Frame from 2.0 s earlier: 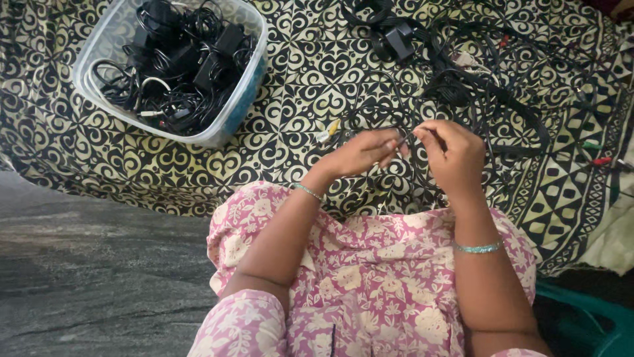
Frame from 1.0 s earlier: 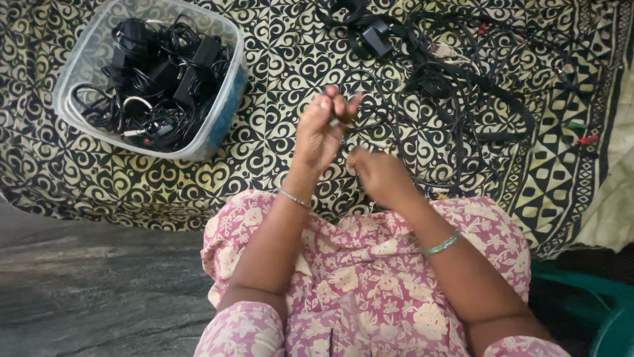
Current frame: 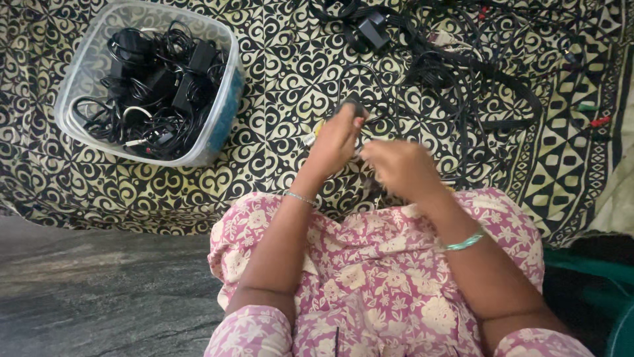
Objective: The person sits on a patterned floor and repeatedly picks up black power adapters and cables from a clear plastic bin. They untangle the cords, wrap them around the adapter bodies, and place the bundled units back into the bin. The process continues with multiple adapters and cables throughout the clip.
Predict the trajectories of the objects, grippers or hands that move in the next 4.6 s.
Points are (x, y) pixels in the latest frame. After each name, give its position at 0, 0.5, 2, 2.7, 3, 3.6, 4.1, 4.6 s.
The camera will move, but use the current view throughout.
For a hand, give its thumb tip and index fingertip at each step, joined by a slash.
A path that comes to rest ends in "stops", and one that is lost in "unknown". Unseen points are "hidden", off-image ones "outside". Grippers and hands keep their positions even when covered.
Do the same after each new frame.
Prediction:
thin black cable: (354, 109) (337, 100) (371, 119) (373, 132) (367, 132) (380, 143) (367, 137) (375, 144)
left hand: (360, 117)/(361, 115) (346, 106)/(354, 98) (364, 122)/(360, 126) (361, 133)/(366, 121) (363, 136)/(361, 130) (372, 139)/(376, 123) (358, 126)/(365, 131) (368, 134)/(373, 130)
right hand: (365, 154)/(367, 155) (355, 167)/(355, 173) (380, 130)/(379, 108) (369, 142)/(376, 129) (372, 138)/(373, 130) (391, 121)/(376, 126) (373, 133)/(369, 122) (390, 129)/(391, 121)

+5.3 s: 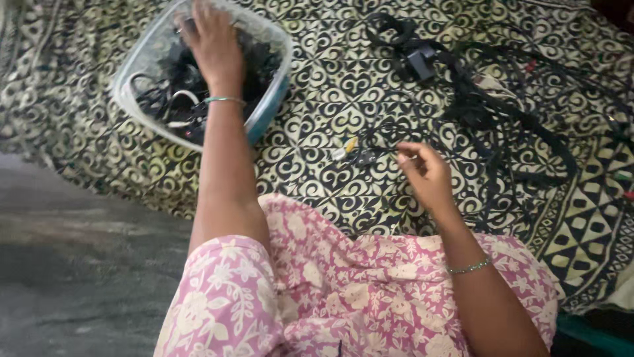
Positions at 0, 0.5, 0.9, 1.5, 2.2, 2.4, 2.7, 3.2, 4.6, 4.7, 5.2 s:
thin black cable: (188, 28) (203, 33) (216, 38) (233, 44) stops
black power adapter with cord: (419, 63) (419, 63) (419, 63) (419, 63) (418, 111) (420, 126) (404, 144) (484, 147) (415, 158) (427, 150) (594, 149)
left hand: (241, 28)/(223, 9) (238, 27)/(225, 12) (231, 20)/(213, 8) (413, 130)/(414, 119) (356, 147)/(367, 154) (353, 182)/(371, 190) (423, 236)/(433, 204) (388, 158)/(383, 154) (389, 152)/(388, 144) (381, 143)/(386, 135) (303, 87)/(325, 101)
right hand: (401, 157)/(401, 146) (392, 160)/(390, 152) (393, 156)/(391, 147) (406, 151)/(405, 144) (385, 164)/(418, 120) (382, 169)/(410, 124) (432, 139)/(420, 144) (528, 153)/(488, 150) (409, 175)/(420, 149) (429, 164)/(438, 143) (630, 152)/(583, 136)

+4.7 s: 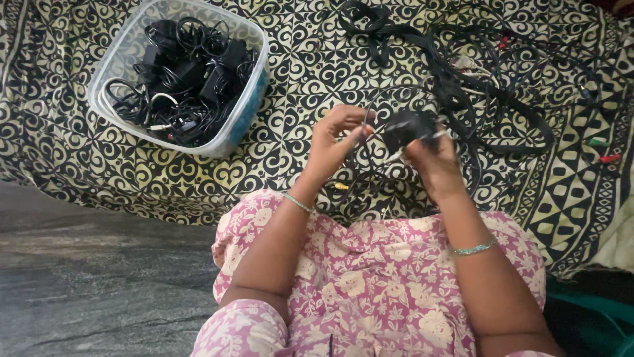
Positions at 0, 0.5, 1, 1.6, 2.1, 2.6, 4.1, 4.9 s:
black power adapter with cord: (409, 131) (569, 117) (483, 120) (381, 123) (376, 113) (386, 165) (358, 153) (360, 155)
left hand: (364, 128)/(368, 119) (280, 76)/(304, 88) (573, 74)/outside (378, 146)/(369, 117) (369, 131)/(364, 108) (367, 145)/(373, 160) (366, 148)/(353, 153) (363, 144)/(352, 152)
right hand: (413, 144)/(420, 123) (603, 117)/(558, 105) (437, 133)/(446, 108) (378, 153)/(399, 122) (402, 148)/(397, 145) (401, 166)/(398, 161) (375, 185)/(371, 194) (368, 188)/(368, 202)

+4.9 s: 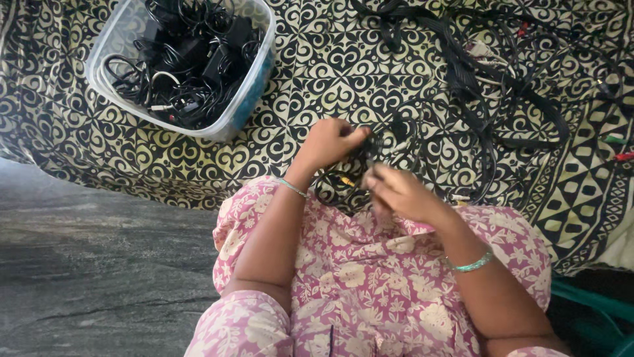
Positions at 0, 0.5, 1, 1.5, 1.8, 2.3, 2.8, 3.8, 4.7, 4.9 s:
black power adapter with cord: (365, 145) (358, 184) (369, 145) (371, 145) (381, 131) (375, 136) (377, 139) (379, 150) (381, 143) (373, 127)
left hand: (367, 133)/(356, 141) (365, 159)/(354, 170) (358, 121)/(361, 139) (358, 124)/(367, 135) (359, 112)/(381, 112) (367, 110)/(379, 122) (371, 147)/(381, 126) (387, 172)/(395, 139) (392, 148)/(388, 128) (379, 131)/(374, 115)
right hand: (371, 179)/(372, 193) (392, 164)/(394, 169) (371, 174)/(369, 183) (399, 147)/(392, 141) (409, 132)/(421, 119) (394, 141)/(396, 131) (394, 147)/(387, 135) (385, 151)/(388, 147) (419, 128)/(425, 125) (401, 142)/(402, 139)

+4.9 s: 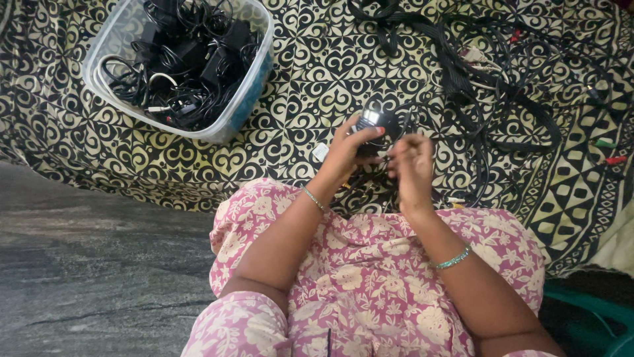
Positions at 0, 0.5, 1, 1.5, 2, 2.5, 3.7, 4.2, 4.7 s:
black power adapter with cord: (373, 129) (391, 145) (386, 142) (381, 134) (381, 132) (384, 133) (384, 133) (287, 74) (169, 99)
left hand: (379, 133)/(375, 117) (380, 139)/(396, 126) (379, 133)/(390, 120) (388, 137)/(388, 113) (392, 141)/(389, 111) (393, 145)/(390, 110) (393, 143)/(389, 113) (299, 80)/(275, 59) (284, 79)/(245, 51)
right hand: (401, 144)/(402, 142) (425, 134)/(419, 118) (411, 140)/(409, 129) (405, 141)/(406, 130) (405, 142)/(408, 138) (410, 143)/(409, 140) (425, 130)/(427, 124) (432, 128)/(435, 118) (451, 120)/(454, 112)

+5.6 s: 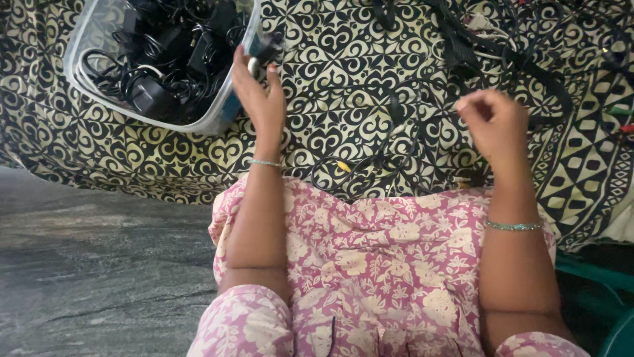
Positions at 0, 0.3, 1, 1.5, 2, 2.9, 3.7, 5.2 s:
black cable with yellow plugs: (378, 159) (378, 159) (371, 118) (396, 106) (386, 141) (390, 114) (374, 135) (368, 116)
small black and white connector: (260, 60) (254, 106) stops
left hand: (274, 74)/(251, 52) (342, 96)/(331, 69) (380, 120)/(391, 126) (262, 83)/(282, 81) (387, 138)/(390, 147) (381, 118)/(384, 103) (364, 115)/(382, 125) (365, 110)/(368, 120)
right hand: (457, 110)/(459, 107) (406, 171)/(424, 164) (384, 150)/(398, 118) (415, 121)/(409, 132) (402, 159)/(395, 126) (486, 115)/(465, 134) (403, 134)/(401, 105) (374, 155)/(381, 152)

